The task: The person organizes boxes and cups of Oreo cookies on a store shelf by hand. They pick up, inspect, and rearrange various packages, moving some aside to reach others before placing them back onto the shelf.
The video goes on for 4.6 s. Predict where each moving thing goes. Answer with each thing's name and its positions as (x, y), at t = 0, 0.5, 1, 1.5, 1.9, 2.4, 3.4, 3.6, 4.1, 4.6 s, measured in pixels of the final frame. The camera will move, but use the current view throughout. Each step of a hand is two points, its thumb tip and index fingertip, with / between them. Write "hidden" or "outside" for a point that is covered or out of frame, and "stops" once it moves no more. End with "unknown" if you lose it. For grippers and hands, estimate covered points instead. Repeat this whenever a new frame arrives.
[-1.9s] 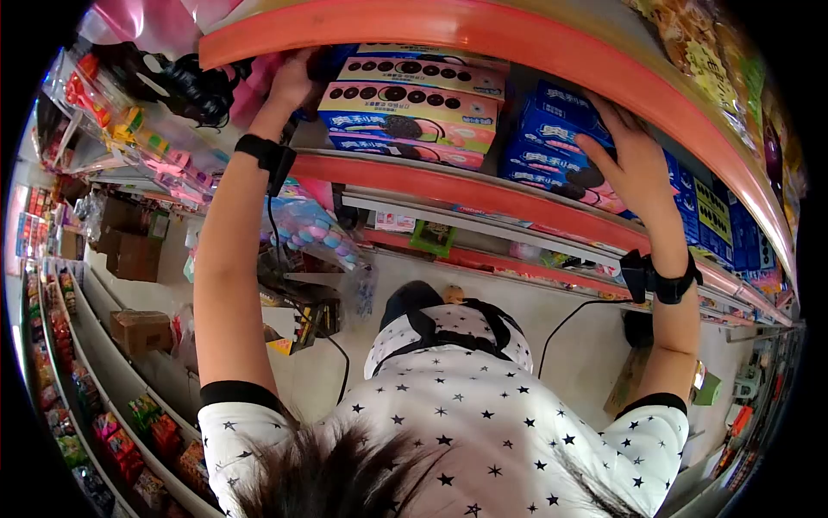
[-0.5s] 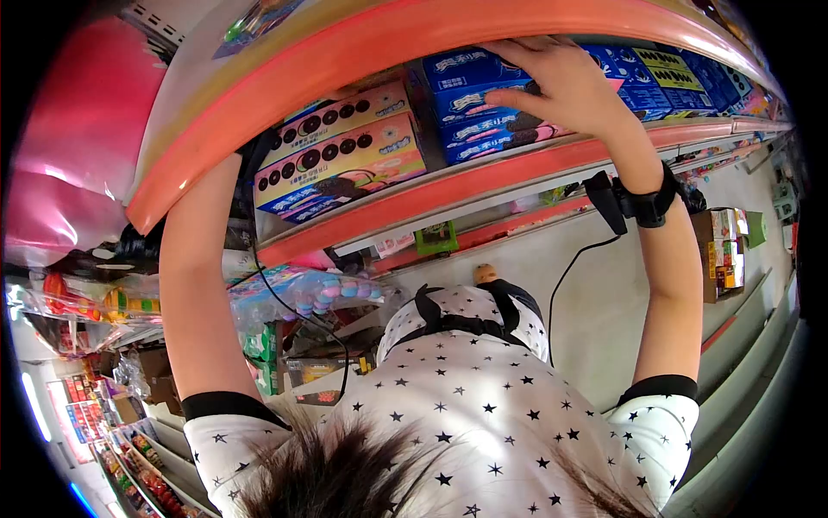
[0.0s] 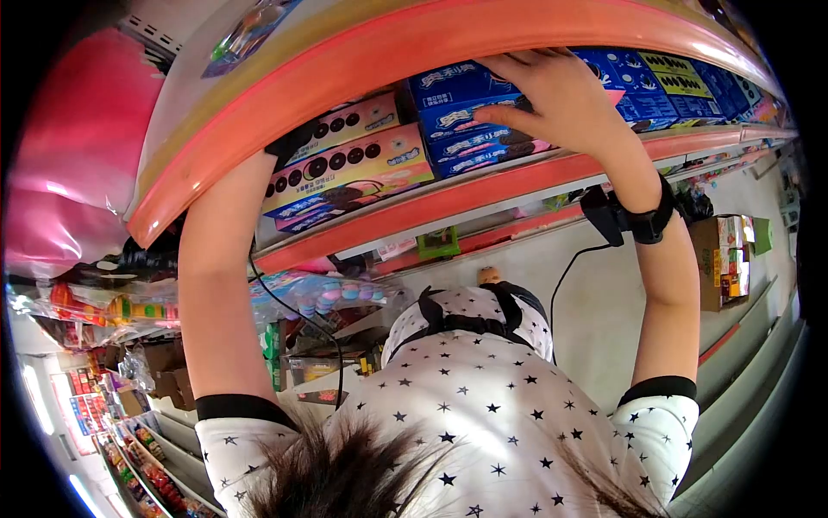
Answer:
left hand: (366, 85)/(367, 45) (382, 80)/(383, 38) (374, 82)/(376, 39) (333, 98)/(334, 54) (356, 102)/(363, 53) (391, 183)/(402, 124) (359, 195)/(339, 149) (347, 186)/(328, 145) (246, 183)/(264, 164) (246, 174)/(271, 155)
right hand: (481, 112)/(475, 48) (482, 112)/(477, 48) (483, 107)/(470, 45) (483, 108)/(470, 46) (485, 110)/(472, 48) (486, 108)/(471, 49) (484, 109)/(471, 50) (484, 110)/(469, 51) (485, 105)/(473, 49) (378, 218)/(403, 136)

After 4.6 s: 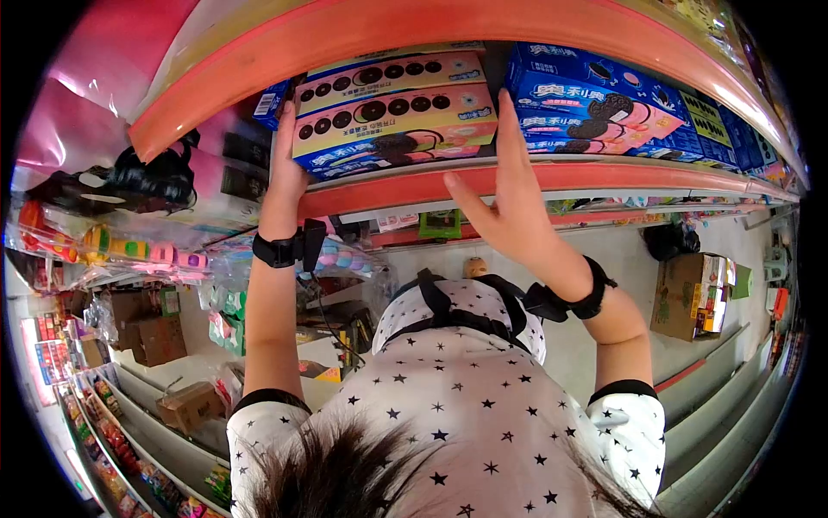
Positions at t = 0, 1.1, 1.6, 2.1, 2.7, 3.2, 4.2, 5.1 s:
stack of yellow-pink Oreo boxes: (393, 129) (390, 130) (390, 127) (386, 127) (373, 128) (373, 129) (379, 129) (380, 132)
left hand: (287, 100)/(317, 88) (276, 88)/(312, 74) (300, 67)/(328, 62) (305, 82)/(328, 72) (259, 98)/(295, 80) (262, 96)/(290, 81) (268, 100)/(291, 88) (271, 112)/(300, 94)
right hand: (453, 175)/(505, 98) (443, 147)/(479, 99) (437, 147)/(479, 92) (430, 152)/(486, 95) (454, 112)/(495, 68) (481, 55)/(478, 45) (482, 67)/(466, 51) (486, 88)/(456, 78)

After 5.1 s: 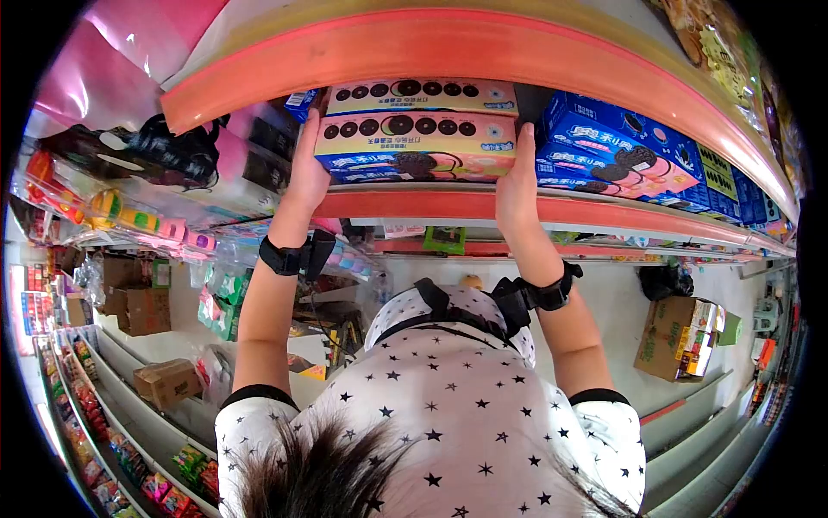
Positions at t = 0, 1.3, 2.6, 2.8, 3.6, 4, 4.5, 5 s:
blue-brown chocolate Oreo box: (301, 102) (301, 102) hidden hidden (263, 155) (256, 205) (266, 319) (640, 335)
left hand: (310, 105)/(339, 92) (304, 88)/(342, 78) (298, 99)/(286, 72) (302, 96)/(297, 68) (267, 201)/(234, 191) (265, 267)/(234, 258) (312, 386)/(277, 383) (607, 377)/(609, 340)
right hand: (525, 121)/(497, 105) (540, 103)/(511, 86) (520, 167)/(520, 134) (524, 209)/(540, 168) (594, 205)/(635, 196) (646, 181)/(682, 181) (659, 185)/(681, 172) (627, 380)/(623, 346)

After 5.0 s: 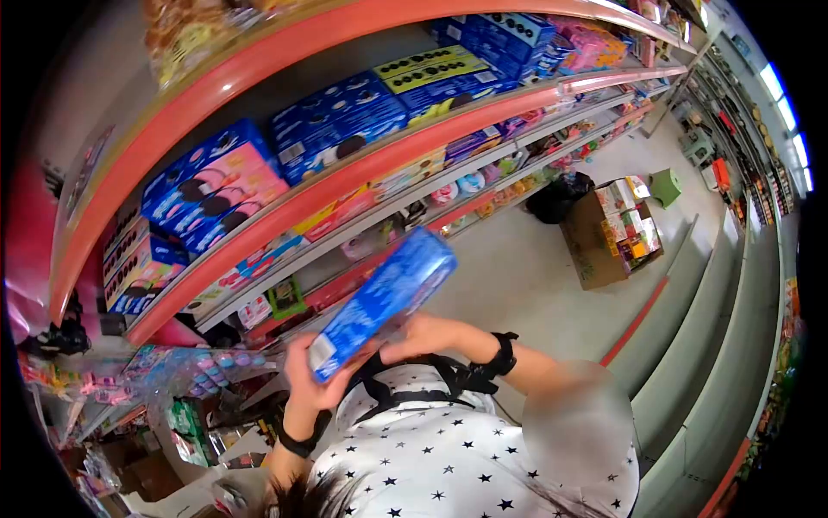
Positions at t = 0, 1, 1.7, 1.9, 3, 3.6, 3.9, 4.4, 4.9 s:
blue-brown chocolate Oreo box: (382, 303) (423, 168) (413, 201) (416, 202) (417, 201) (458, 139) (479, 106) (495, 100) (496, 102)
blue-white birthday cake Oreo box: hidden (532, 26) (444, 62) (448, 55) (422, 70) (422, 70) (422, 70) (405, 70) (374, 75)
left hand: (345, 369)/(312, 333) (425, 174)/(406, 161) (416, 205)/(389, 195) (418, 206)/(389, 198) (419, 206)/(384, 201) (478, 169)/(426, 142) (425, 121)/(383, 85) (372, 101)/(365, 69) (343, 103)/(332, 73)
right hand: (384, 360)/(361, 326) (525, 31)/(558, 21) (469, 117)/(461, 103) (469, 121)/(472, 78) (482, 105)/(459, 107) (479, 193)/(446, 163) (496, 135)/(479, 119) (509, 120)/(496, 109) (505, 122)/(494, 107)

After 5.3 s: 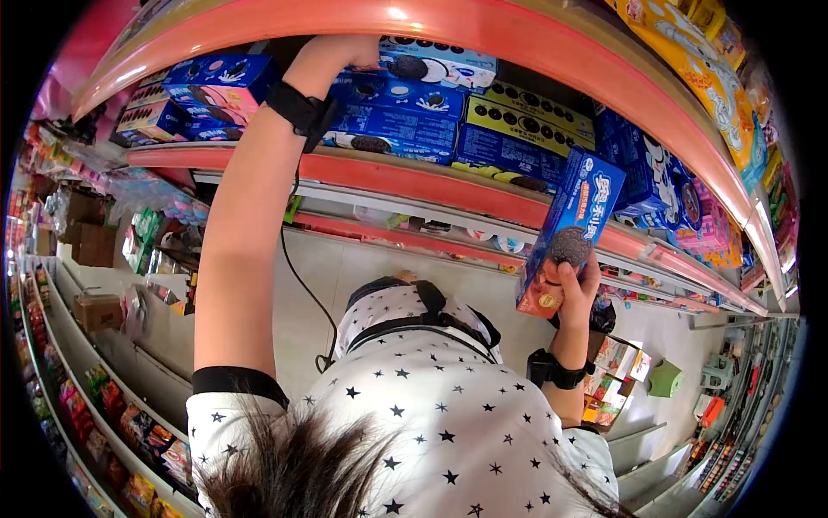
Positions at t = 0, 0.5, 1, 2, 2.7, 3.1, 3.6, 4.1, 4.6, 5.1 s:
blue-brown chocolate Oreo box: (571, 231) (564, 226) (572, 163) (553, 129) (563, 140) stops
blue-white birthday cake Oreo box: (424, 62) (400, 60) (385, 56) (385, 56) (385, 56) (385, 56) (385, 56) (385, 56) (385, 56) (377, 54)
pair of blue original Oreo boxes: (391, 129) (391, 129) (381, 131) (417, 81) (354, 162) (398, 120) (381, 120) (360, 124) (377, 126) (357, 122)
left hand: (386, 46)/(386, 20) (372, 39)/(371, 15) (395, 142)/(394, 108) (413, 107)/(396, 53) (353, 194)/(342, 165) (275, 136)/(226, 123) (276, 130)/(243, 58) (273, 126)/(241, 53) (266, 117)/(241, 47) (289, 102)/(199, 94)
right hand: (560, 261)/(568, 232) (555, 255)/(564, 226) (570, 183)/(585, 162) (552, 167)/(563, 128) (429, 196)/(443, 118) (443, 147)/(457, 95) (412, 140)/(425, 94) (389, 143)/(406, 98) (416, 137)/(426, 95) (393, 69)/(398, 15)

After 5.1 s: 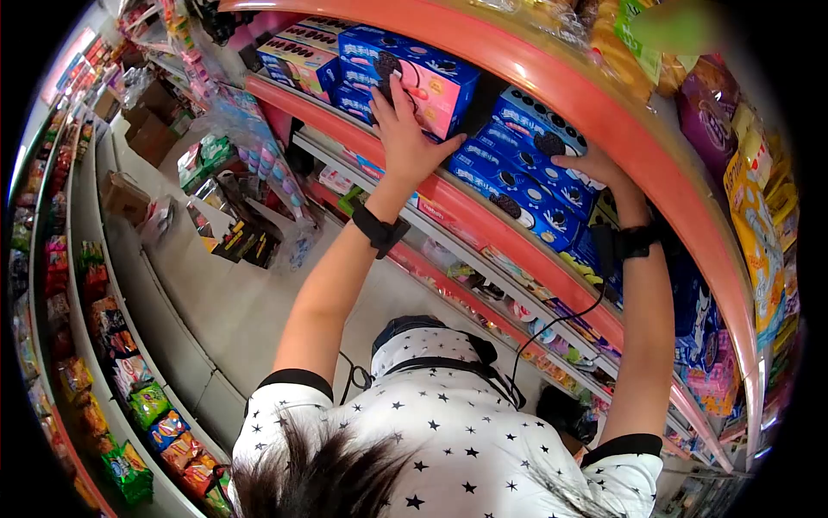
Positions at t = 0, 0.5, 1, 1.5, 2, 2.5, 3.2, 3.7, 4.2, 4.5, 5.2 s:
blue-white birthday cake Oreo box: hidden hidden hidden hidden hidden hidden (700, 322) (588, 295) (545, 269) (538, 263) (558, 160)
left hand: (463, 134)/(391, 74) (450, 135)/(378, 92) (446, 139)/(370, 106) (446, 140)/(372, 106) (448, 138)/(375, 107) (451, 171)/(405, 130) (484, 262)/(490, 227) (542, 283)/(558, 267) (529, 266)/(539, 256) (526, 263)/(528, 240) (520, 145)/(497, 109)
right hand: (554, 156)/(570, 109) (547, 153)/(565, 109) (424, 108)/(457, 75) (424, 115)/(450, 82) (421, 112)/(454, 83) (528, 234)/(554, 184) (695, 345)/(709, 346) (594, 366)/(631, 353) (568, 337)/(612, 308) (577, 321)/(589, 297) (593, 201)/(621, 185)

